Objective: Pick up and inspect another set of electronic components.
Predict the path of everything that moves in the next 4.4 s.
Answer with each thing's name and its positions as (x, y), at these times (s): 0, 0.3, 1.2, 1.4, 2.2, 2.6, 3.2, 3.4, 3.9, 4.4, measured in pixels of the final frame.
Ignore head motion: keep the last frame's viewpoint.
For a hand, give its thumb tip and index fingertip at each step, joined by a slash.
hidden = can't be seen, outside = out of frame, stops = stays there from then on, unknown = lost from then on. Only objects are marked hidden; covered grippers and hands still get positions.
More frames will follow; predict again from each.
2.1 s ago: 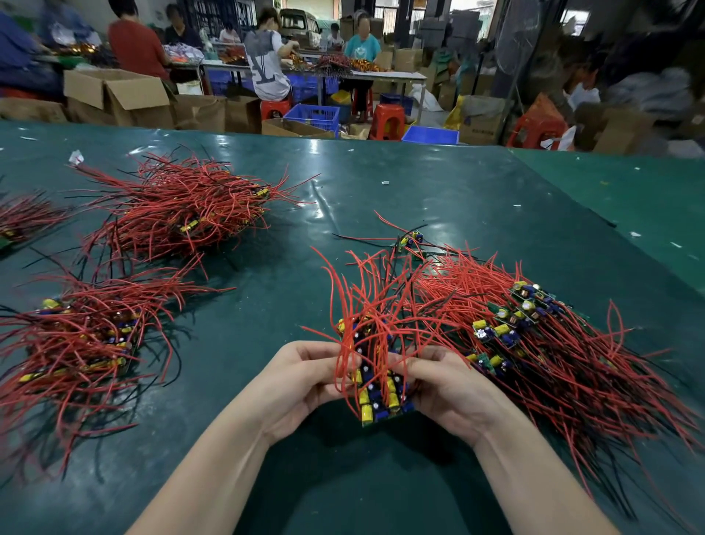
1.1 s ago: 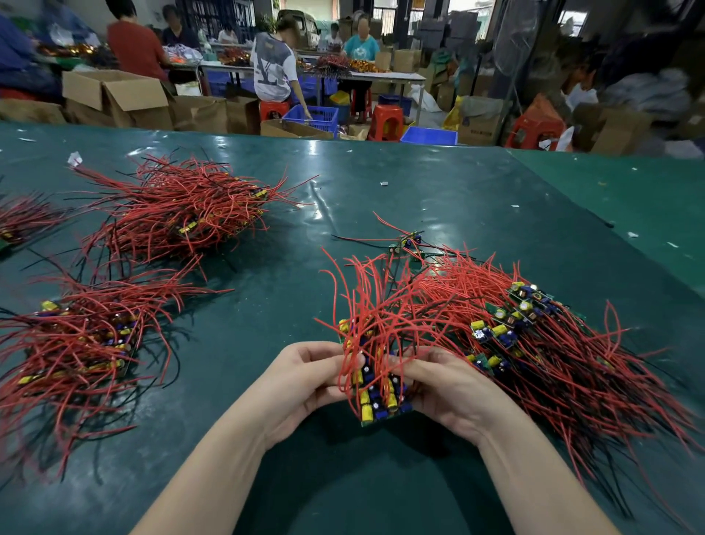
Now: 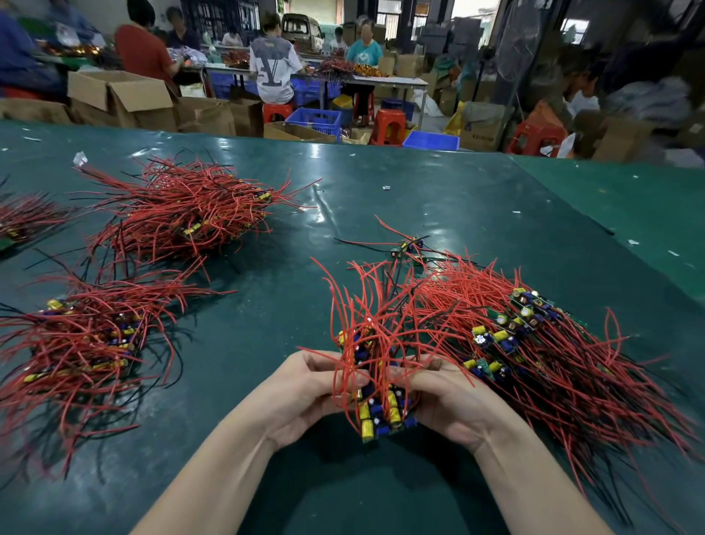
circuit board strip with red wires: (358, 385) (355, 389) (355, 393) (359, 394) (283, 324) (242, 305) (265, 330) stops
circuit board strip with red wires: (390, 383) (388, 385) (388, 389) (391, 384) (416, 319) (455, 296) (411, 317) (403, 316) (396, 322) (396, 320)
left hand: (368, 387)/(371, 383) (365, 388)/(368, 384) (363, 394)/(364, 387) (380, 396)/(370, 383) (274, 307)/(280, 315) (244, 311)/(250, 308) (313, 320)/(316, 339) (377, 355)/(382, 346) (387, 367)/(387, 357) (391, 357)/(389, 365)
right hand: (386, 383)/(372, 377) (386, 383)/(368, 371) (382, 387)/(366, 376) (392, 388)/(374, 375) (411, 332)/(414, 327) (449, 305)/(457, 313) (408, 324)/(412, 319) (402, 330)/(399, 325) (395, 333)/(395, 334) (398, 333)/(394, 333)

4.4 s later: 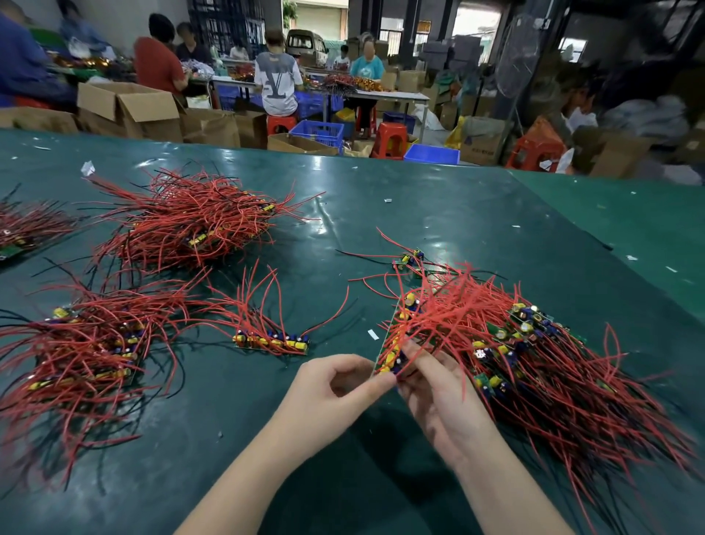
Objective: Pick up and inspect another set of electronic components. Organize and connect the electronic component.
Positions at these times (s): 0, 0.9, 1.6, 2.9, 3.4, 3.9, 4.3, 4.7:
circuit board strip with red wires: (399, 334) (400, 390) (399, 390) (400, 385) (396, 352) (319, 365) (342, 376) (342, 376)
small circuit board with red and black leads: hidden (360, 374) (361, 380) (353, 364) (218, 291) (287, 300) (344, 336) (369, 359)
left hand: (394, 371)/(390, 379) (370, 383)/(369, 377) (360, 375)/(364, 370) (348, 360)/(348, 364) (214, 285)/(233, 279) (278, 304)/(282, 299) (340, 334)/(352, 332) (359, 360)/(368, 351)
right hand: (400, 347)/(396, 347) (403, 398)/(395, 377) (402, 389)/(398, 375) (391, 377)/(395, 379) (396, 350)/(394, 353) (332, 348)/(330, 342) (370, 343)/(356, 320) (370, 356)/(371, 349)

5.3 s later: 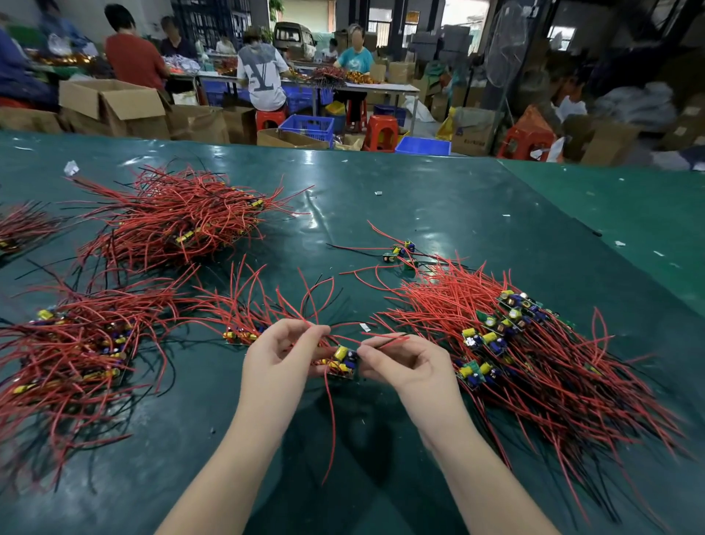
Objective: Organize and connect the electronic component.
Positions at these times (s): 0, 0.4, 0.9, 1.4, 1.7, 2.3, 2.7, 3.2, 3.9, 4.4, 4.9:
small circuit board with red and black leads: (346, 356) (352, 341) (361, 339) (357, 352) (352, 359) (358, 360) (361, 362) (362, 373) (374, 382) stops
left hand: (317, 329)/(324, 332) (310, 323)/(310, 315) (358, 349)/(361, 324) (353, 340)/(358, 335) (334, 330)/(344, 329) (317, 318)/(338, 317) (325, 330)/(331, 328) (343, 337)/(346, 322) (364, 344)/(359, 332) (338, 333)/(356, 322) (330, 329)/(349, 321)
right hand: (359, 353)/(360, 352) (372, 346)/(372, 336) (375, 343)/(379, 335) (361, 353)/(346, 343) (355, 361)/(340, 351) (359, 360)/(351, 355) (352, 361)/(352, 349) (352, 360)/(349, 369) (354, 361)/(348, 372) (352, 356)/(349, 368) (350, 365)/(344, 372)

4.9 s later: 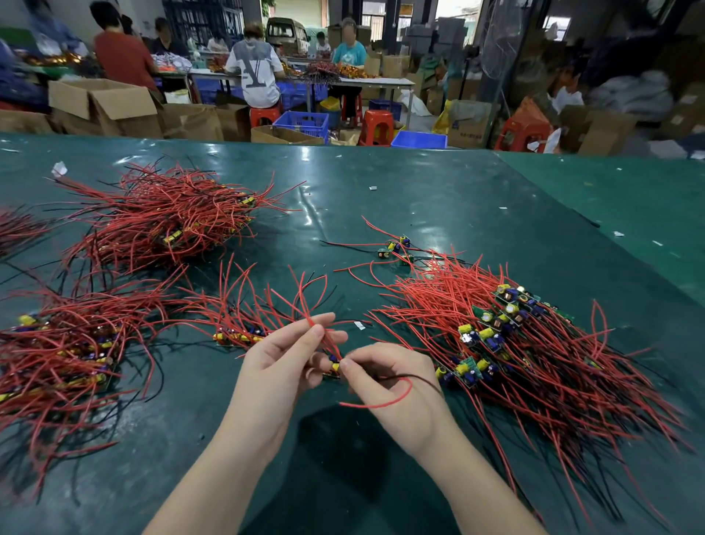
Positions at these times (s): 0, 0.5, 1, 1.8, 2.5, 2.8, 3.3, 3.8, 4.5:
small circuit board with red and black leads: (368, 379) (360, 381) (363, 382) (363, 383) (364, 398) (367, 408) (378, 401) (388, 377) (372, 423)
left hand: (321, 329)/(340, 320) (289, 322)/(309, 320) (275, 316)/(297, 316) (274, 310)/(296, 312) (272, 301)/(289, 299) (278, 307)/(298, 313) (298, 315)/(308, 335) (283, 311)/(299, 307) (299, 317)/(318, 315)
right hand: (342, 366)/(336, 373) (341, 368)/(339, 376) (340, 374)/(337, 378) (342, 375)/(339, 379) (336, 382)/(335, 397) (340, 395)/(344, 408) (344, 397)/(358, 408) (362, 365)/(366, 376) (333, 417)/(353, 424)

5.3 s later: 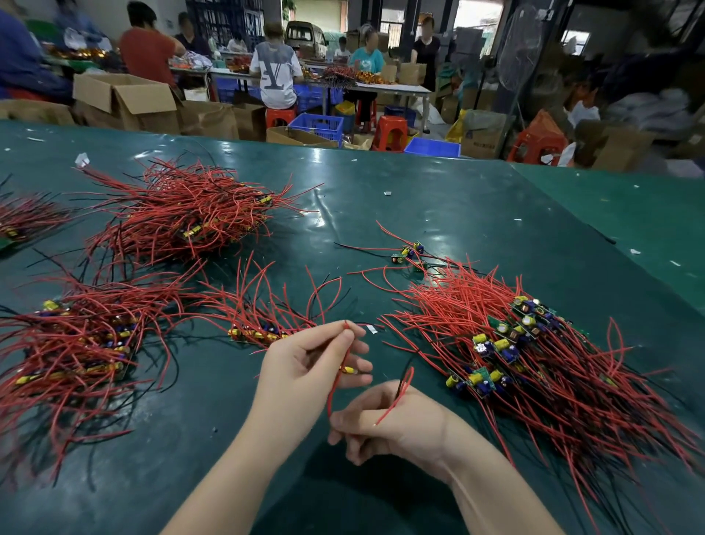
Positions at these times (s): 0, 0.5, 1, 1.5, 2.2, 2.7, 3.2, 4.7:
small circuit board with red and black leads: (361, 435) (389, 368) (389, 369) (379, 377) (372, 368) (370, 337) (374, 333) (370, 345)
left hand: (345, 332)/(367, 338) (296, 303)/(317, 298) (290, 300)/(312, 302) (283, 298)/(301, 303) (272, 298)/(289, 300) (246, 296)/(261, 296) (260, 278)/(294, 285) (333, 332)/(334, 320)
right hand: (323, 421)/(331, 441) (375, 350)/(361, 362) (368, 349)/(358, 367) (361, 358)/(344, 372) (354, 358)/(341, 351) (414, 321)/(369, 335) (420, 315)/(374, 329) (366, 354)/(366, 350)

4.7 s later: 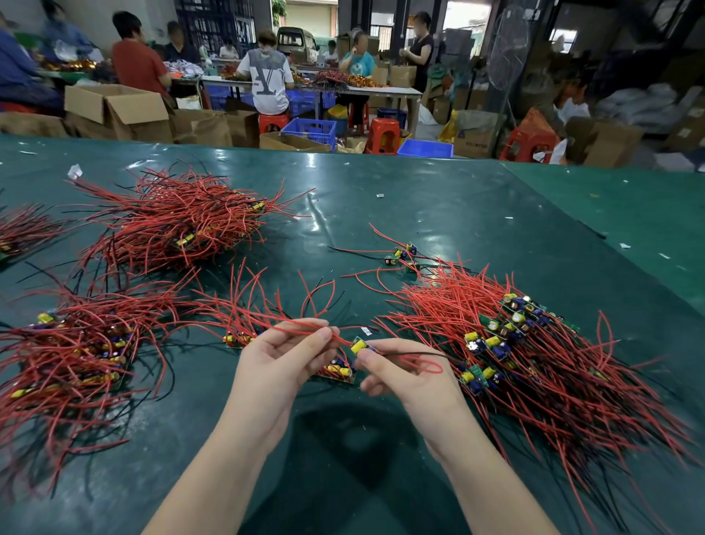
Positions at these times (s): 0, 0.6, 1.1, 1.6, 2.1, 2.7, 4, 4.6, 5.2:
small circuit board with red and black leads: (360, 349) (355, 354) (355, 353) (362, 348) (366, 346) (368, 346) (365, 346) (354, 346) (344, 336)
left hand: (324, 337)/(324, 326) (310, 321)/(320, 326) (318, 328)/(326, 322) (309, 322)/(322, 317) (299, 317)/(326, 323) (279, 311)/(298, 307) (358, 347)/(364, 333) (362, 353)/(358, 331) (337, 344)/(341, 328)
right hand: (357, 358)/(356, 355) (353, 360)/(351, 357) (353, 360)/(349, 355) (363, 355)/(353, 348) (371, 354)/(357, 346) (369, 352)/(362, 348) (372, 351)/(353, 350) (380, 340)/(378, 338) (388, 338)/(378, 335)

